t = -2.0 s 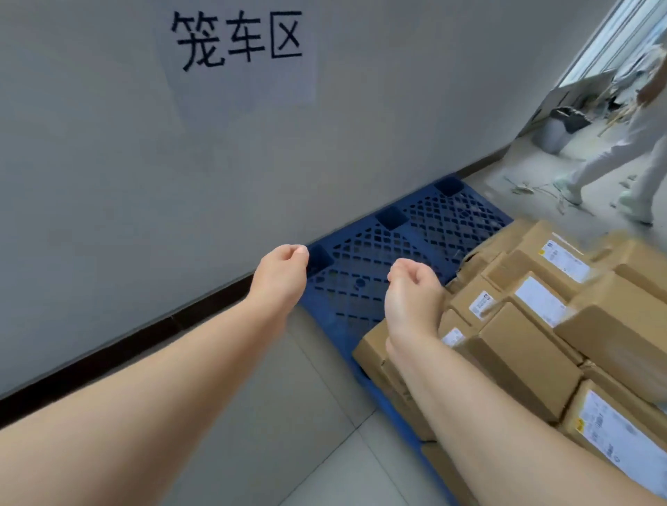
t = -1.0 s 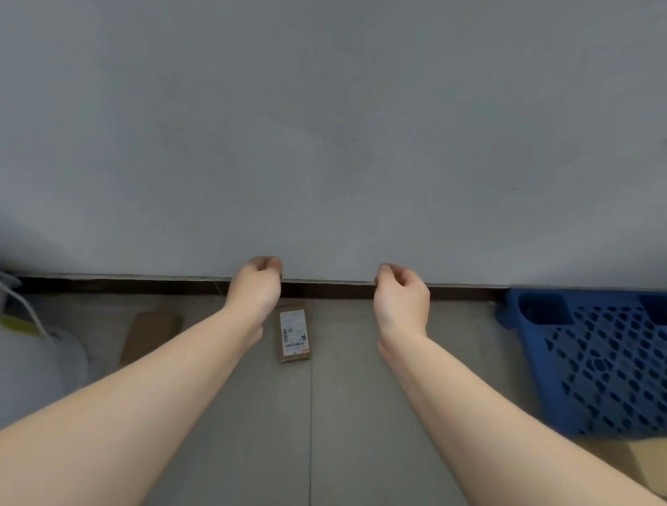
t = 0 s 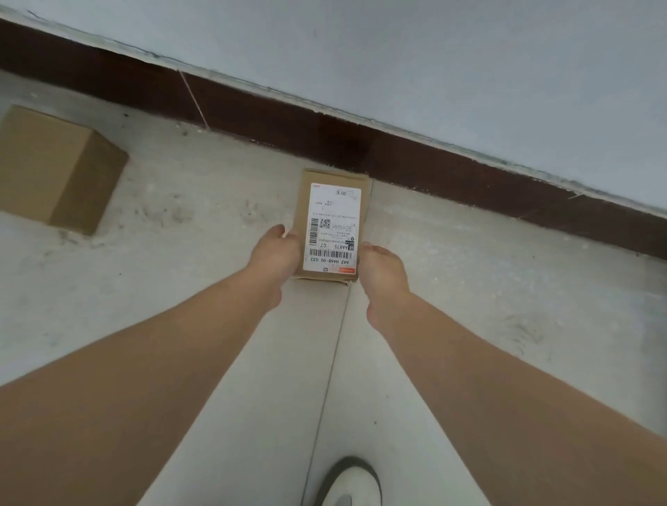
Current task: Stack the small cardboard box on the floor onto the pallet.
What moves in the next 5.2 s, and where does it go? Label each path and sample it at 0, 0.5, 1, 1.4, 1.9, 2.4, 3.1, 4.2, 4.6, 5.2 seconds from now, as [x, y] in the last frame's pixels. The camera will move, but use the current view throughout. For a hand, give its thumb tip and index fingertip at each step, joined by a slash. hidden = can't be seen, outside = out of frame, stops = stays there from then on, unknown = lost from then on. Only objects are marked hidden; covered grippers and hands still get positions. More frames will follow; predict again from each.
small cardboard box with white and red shipping label: [331, 226] [389, 228] outside hidden hidden hidden hidden hidden hidden hidden
left hand: [295, 227]/[285, 224] [379, 230]/[356, 194] unknown
right hand: [364, 251]/[350, 250] [465, 236]/[429, 271] unknown

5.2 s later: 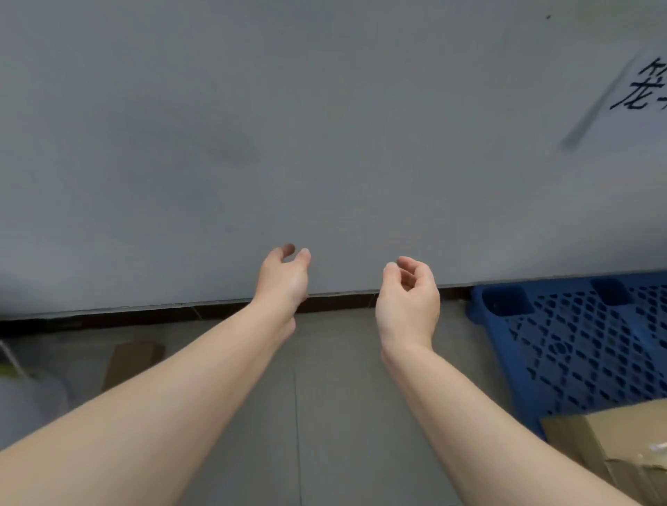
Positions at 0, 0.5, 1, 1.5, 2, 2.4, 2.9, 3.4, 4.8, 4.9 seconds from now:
small plain cardboard box: [132, 363] [132, 363] [132, 363] [132, 363] [128, 374] [127, 353] [186, 263] [356, 217] hidden hidden
left hand: [299, 248]/[288, 244] [100, 274]/[101, 274] [22, 336]/[23, 339] [83, 390]/[84, 393] [112, 390]/[115, 395] [94, 377]/[93, 373] [133, 271]/[139, 256] [287, 194]/[302, 177] unknown
right hand: [393, 264]/[395, 258] [194, 247]/[199, 248] [115, 284]/[122, 290] [129, 338]/[137, 342] [139, 354]/[149, 343] [154, 339]/[159, 328] [223, 264]/[222, 257] [415, 229]/[423, 226] unknown

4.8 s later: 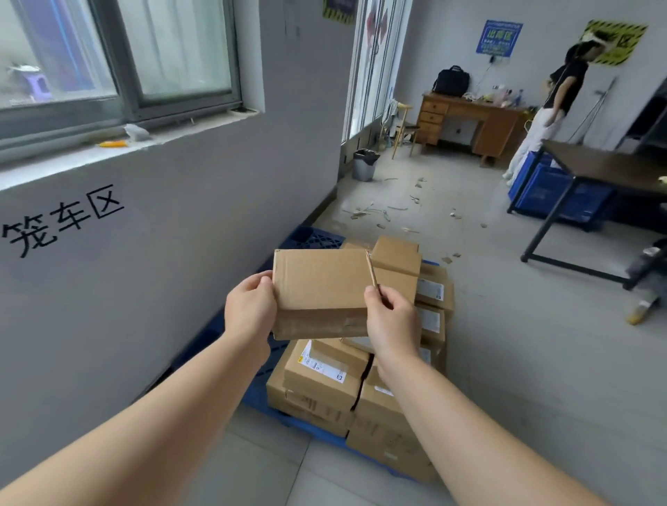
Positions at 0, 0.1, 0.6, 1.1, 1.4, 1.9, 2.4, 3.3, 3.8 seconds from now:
small plain cardboard box: [323, 292] [342, 289] [404, 292] [406, 261] [397, 262] [391, 271] stops
left hand: [260, 281]/[279, 267] [281, 276]/[299, 266] [357, 256]/[372, 266] [368, 248]/[377, 251] [368, 256]/[374, 259] [370, 277]/[371, 280] [374, 269]/[364, 274] [400, 211]/[383, 222] [452, 198]/[423, 211]
right hand: [374, 282]/[370, 286] [393, 279]/[389, 281] [454, 277]/[451, 283] [446, 246]/[442, 241] [433, 246]/[431, 242] [423, 249]/[415, 245] [428, 242]/[418, 241] [457, 195]/[449, 203] [522, 185]/[510, 198]

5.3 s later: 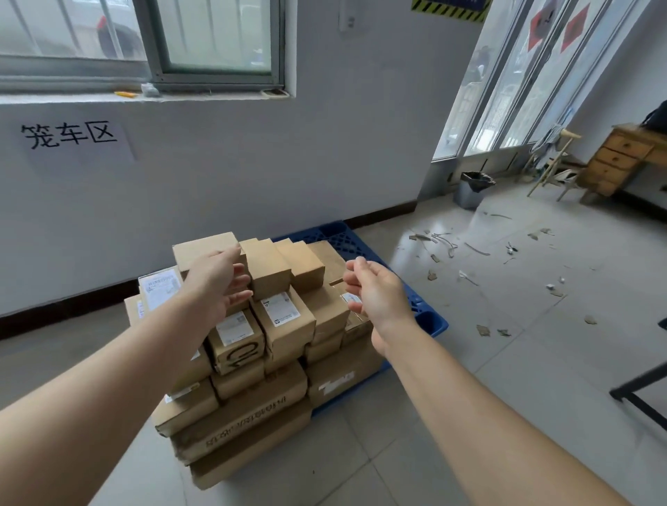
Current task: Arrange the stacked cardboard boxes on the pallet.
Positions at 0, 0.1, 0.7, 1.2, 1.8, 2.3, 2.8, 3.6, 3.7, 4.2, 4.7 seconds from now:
long flat plain cardboard box: [253, 447] [253, 447] [253, 447] [253, 447] [253, 447] [253, 447] [253, 447] [257, 441] [257, 440] [258, 436] [263, 435]
left hand: [236, 245]/[242, 252] [244, 242]/[251, 250] [264, 239]/[272, 247] [290, 274]/[285, 282] [301, 357]/[308, 358] [284, 410]/[283, 412] [271, 427]/[265, 435] [272, 427]/[277, 425] [274, 428]/[277, 425] [269, 422]/[263, 422] [267, 422]/[260, 422]
right hand: [360, 259]/[346, 269] [364, 255]/[351, 265] [364, 235]/[353, 244] [369, 245]/[363, 254] [354, 319]/[351, 326] [329, 385]/[328, 384] [312, 413]/[311, 408] [309, 407]/[310, 404] stops

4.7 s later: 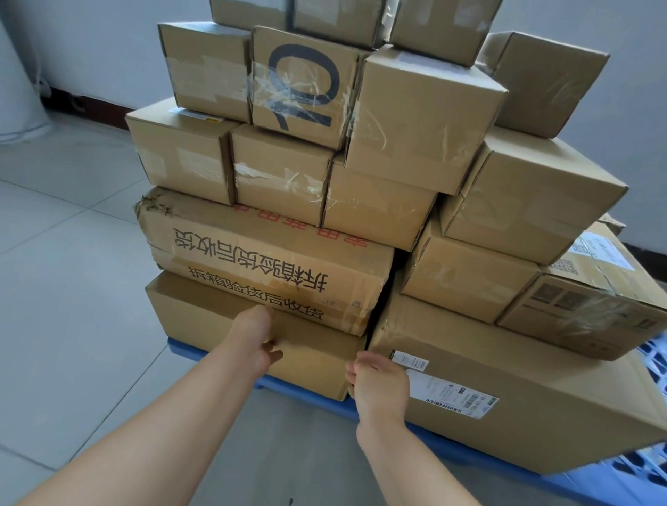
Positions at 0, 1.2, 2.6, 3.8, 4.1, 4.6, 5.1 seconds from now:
left hand: [271, 315]/[268, 313] [180, 229]/[138, 218] [164, 232]/[132, 224] [173, 169]/[103, 135] [184, 169]/[108, 137] [258, 181]/[198, 153] [393, 168]/[353, 135]
right hand: [357, 367]/[350, 358] [380, 299]/[377, 289] [385, 319]/[379, 304] [391, 263]/[396, 237] [383, 263]/[388, 236] [441, 248]/[443, 226] [481, 195]/[479, 177]

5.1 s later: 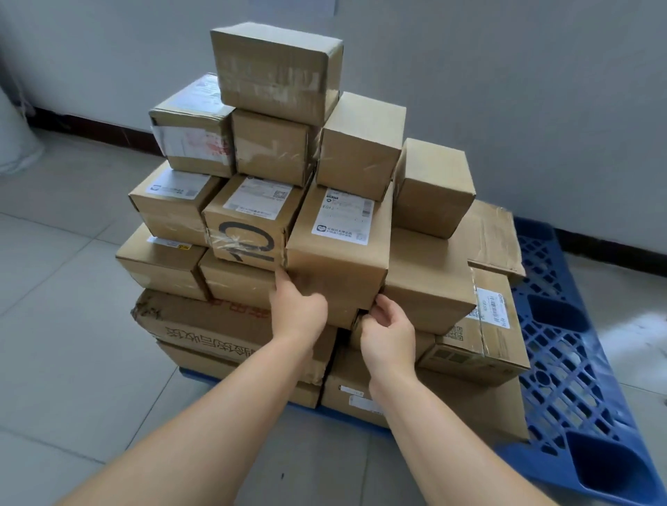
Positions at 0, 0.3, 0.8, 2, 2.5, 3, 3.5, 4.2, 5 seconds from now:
left hand: [312, 298]/[290, 260] [312, 296]/[282, 251] [339, 229]/[277, 242] [359, 184]/[306, 157] [363, 162]/[321, 116] [273, 117]/[264, 109] [180, 79]/[163, 68] [185, 105]/[188, 108] [225, 10]/[236, 60]
right hand: [369, 317]/[376, 291] [366, 314]/[375, 287] [435, 286]/[432, 269] [470, 242]/[476, 223] [461, 203]/[472, 185] [427, 112]/[431, 104] [391, 118]/[402, 115] [388, 128]/[399, 115] [335, 51]/[334, 51]

